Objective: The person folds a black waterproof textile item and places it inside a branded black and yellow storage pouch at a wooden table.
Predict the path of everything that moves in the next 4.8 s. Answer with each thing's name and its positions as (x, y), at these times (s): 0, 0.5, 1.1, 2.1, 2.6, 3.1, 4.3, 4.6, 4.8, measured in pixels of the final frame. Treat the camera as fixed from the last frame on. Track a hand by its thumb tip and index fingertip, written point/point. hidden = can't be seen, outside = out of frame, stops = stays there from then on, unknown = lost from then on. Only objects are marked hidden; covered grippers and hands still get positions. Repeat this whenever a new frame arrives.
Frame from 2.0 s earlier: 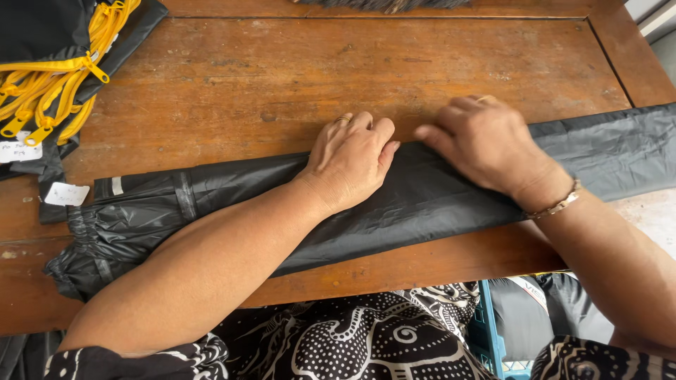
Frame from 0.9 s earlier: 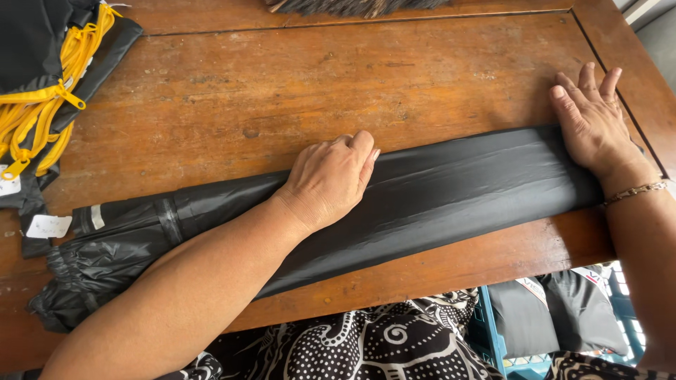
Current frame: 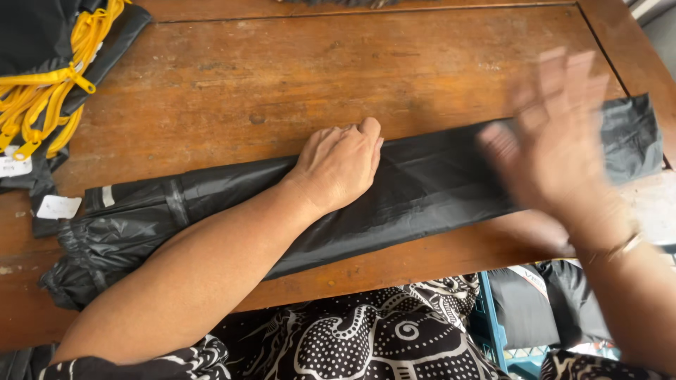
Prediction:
black waterproof garment with reflective strip: (364, 201) (366, 199) (364, 199) (346, 165) (347, 147) (361, 148) (397, 185) (402, 180) (409, 181)
left hand: (378, 138)/(364, 146) (374, 138)/(359, 151) (369, 140)/(348, 152) (640, 166)/(588, 112) (450, 118)/(406, 80) (402, 119)/(366, 90) (416, 146)/(384, 131) stops
right hand: (483, 139)/(512, 72) (614, 153)/(669, 117) (566, 157)/(601, 113) (574, 170)/(604, 126) (572, 156)/(609, 123) (617, 155)/outside (594, 250)/(560, 225) (562, 212)/(581, 229) (558, 183)/(565, 155)

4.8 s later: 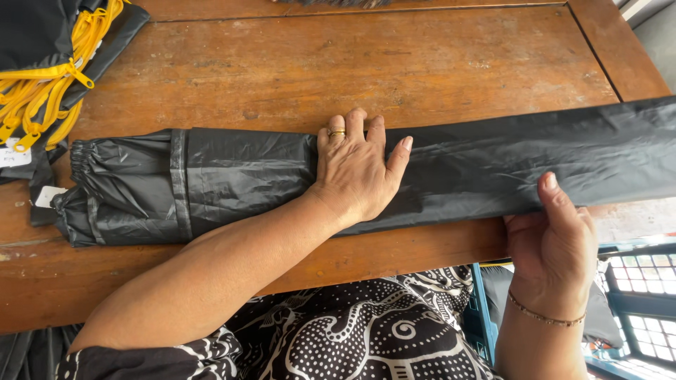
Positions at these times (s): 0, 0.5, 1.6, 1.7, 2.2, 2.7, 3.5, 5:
black waterproof garment with reflective strip: (399, 177) (395, 186) (283, 191) (269, 185) (272, 186) (288, 187) (280, 184) (282, 176)
left hand: (407, 142)/(378, 131) (411, 148)/(381, 131) (354, 49)/(361, 116) (384, 86)/(350, 163) (336, 140)/(347, 115) (325, 159)/(335, 157) (421, 269)/(416, 160) (403, 232)/(373, 131)
right hand: (544, 178)/(553, 152) (512, 191)/(559, 156) (485, 213)/(433, 188) (470, 212)/(426, 192) (475, 215)/(428, 188) (485, 269)/(447, 193) (395, 272)/(378, 208) (388, 269)/(393, 193)

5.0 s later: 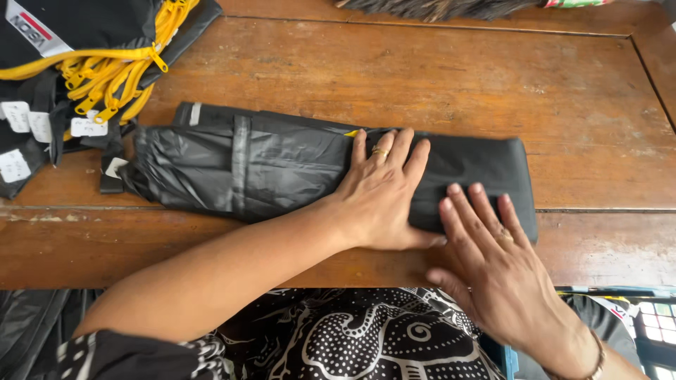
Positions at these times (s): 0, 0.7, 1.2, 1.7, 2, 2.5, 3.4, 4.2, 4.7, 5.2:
black waterproof garment with reflective strip: (333, 174) (398, 145) (423, 207) (424, 224) (427, 224) (428, 232) (421, 233) (423, 232) (416, 233) (409, 234)
left hand: (442, 243)/(425, 141) (462, 160)/(428, 94) (394, 206)/(374, 189) (435, 267)/(438, 175) (428, 297)/(437, 175) (433, 295)/(447, 182) (343, 288)/(394, 232) (394, 288)/(410, 210) (352, 254)/(404, 228) (355, 248)/(379, 230)
right hand: (428, 277)/(444, 204) (473, 158)/(466, 130) (471, 183)/(430, 152) (478, 238)/(466, 192) (447, 357)/(420, 316) outside/(422, 335) (469, 345)/(446, 327) (415, 309)/(397, 295) (360, 308)/(344, 293) outside/(341, 320)

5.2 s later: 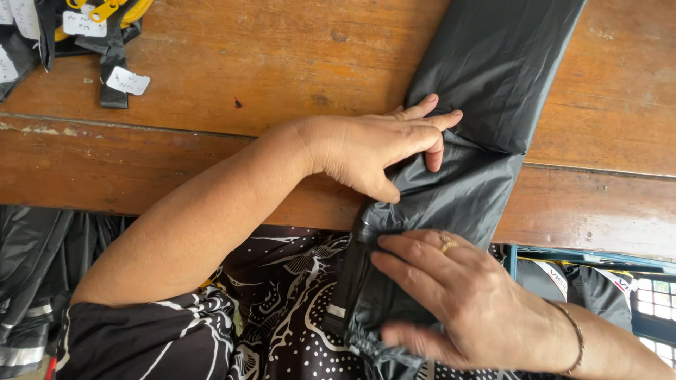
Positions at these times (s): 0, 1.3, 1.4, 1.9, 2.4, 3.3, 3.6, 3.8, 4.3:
black waterproof garment with reflective strip: (456, 174) (485, 159) (485, 152) (497, 146) (478, 127) (463, 111) (459, 110) (470, 107) (467, 108)
left hand: (386, 190)/(416, 171) (408, 222)/(412, 240) (394, 239)/(399, 238) (435, 237)/(414, 200) (446, 221)/(416, 192) (407, 171)/(393, 191) (411, 166)/(399, 182) (414, 165)/(403, 176) (407, 169)/(395, 184)
right hand: (384, 333)/(375, 259) (578, 199)/(553, 177) (544, 198)/(535, 184) (578, 258)/outside (528, 96)/(561, 31) outside/(545, 10) outside/(535, 28) outside (556, 52)/(548, 27)

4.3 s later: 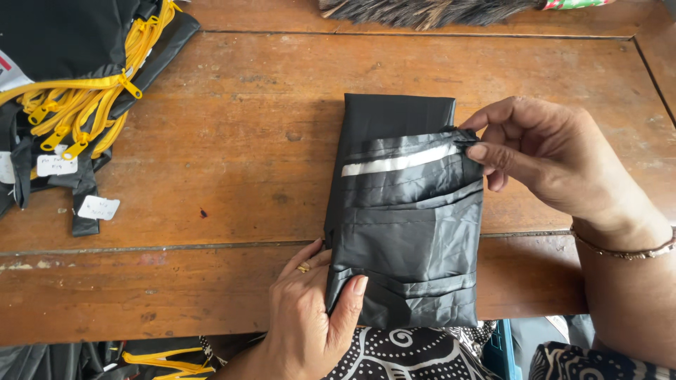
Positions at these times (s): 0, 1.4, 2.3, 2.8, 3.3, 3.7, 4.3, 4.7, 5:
black waterproof garment with reflective strip: (407, 211) (402, 216) (412, 219) (411, 221) (408, 216) (410, 204) (402, 216) (376, 226) (377, 221)
left hand: (356, 279)/(352, 285) (361, 281)/(359, 276) (357, 276)/(355, 275) (359, 279)/(350, 287) (355, 267)/(347, 285) (354, 258)/(336, 278) (349, 267)/(338, 282) (331, 264)/(315, 292) (349, 268)/(311, 279)
right hand: (476, 154)/(466, 131) (450, 136)/(437, 154) (522, 365)/(518, 332) (446, 307)/(461, 278) (464, 277)/(455, 274) (464, 272)/(464, 286) (431, 354)/(387, 291) (389, 218)/(351, 175) (396, 204)/(361, 167)

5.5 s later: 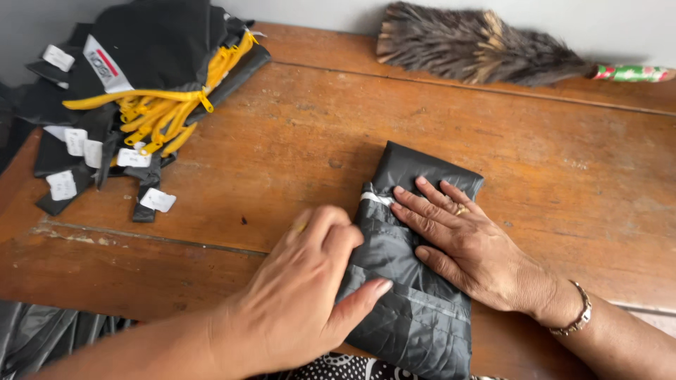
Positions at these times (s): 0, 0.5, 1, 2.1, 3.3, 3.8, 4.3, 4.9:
black waterproof garment with reflective strip: (412, 259) (412, 257) (416, 263) (414, 264) (411, 300) (406, 306) (404, 308) (415, 303)
left hand: (388, 280)/(357, 253) (438, 232)/(420, 227) (446, 239)/(444, 214) (437, 248)/(451, 202) (431, 291)/(449, 245) (425, 285)/(447, 246) (424, 272)/(448, 248) (299, 354)/(365, 306)
right hand: (422, 251)/(394, 206) (447, 246)/(450, 168) (467, 236)/(503, 254) (503, 343)/(491, 212) outside/(425, 345) outside/(421, 338) outside/(411, 344) outside/(426, 336)

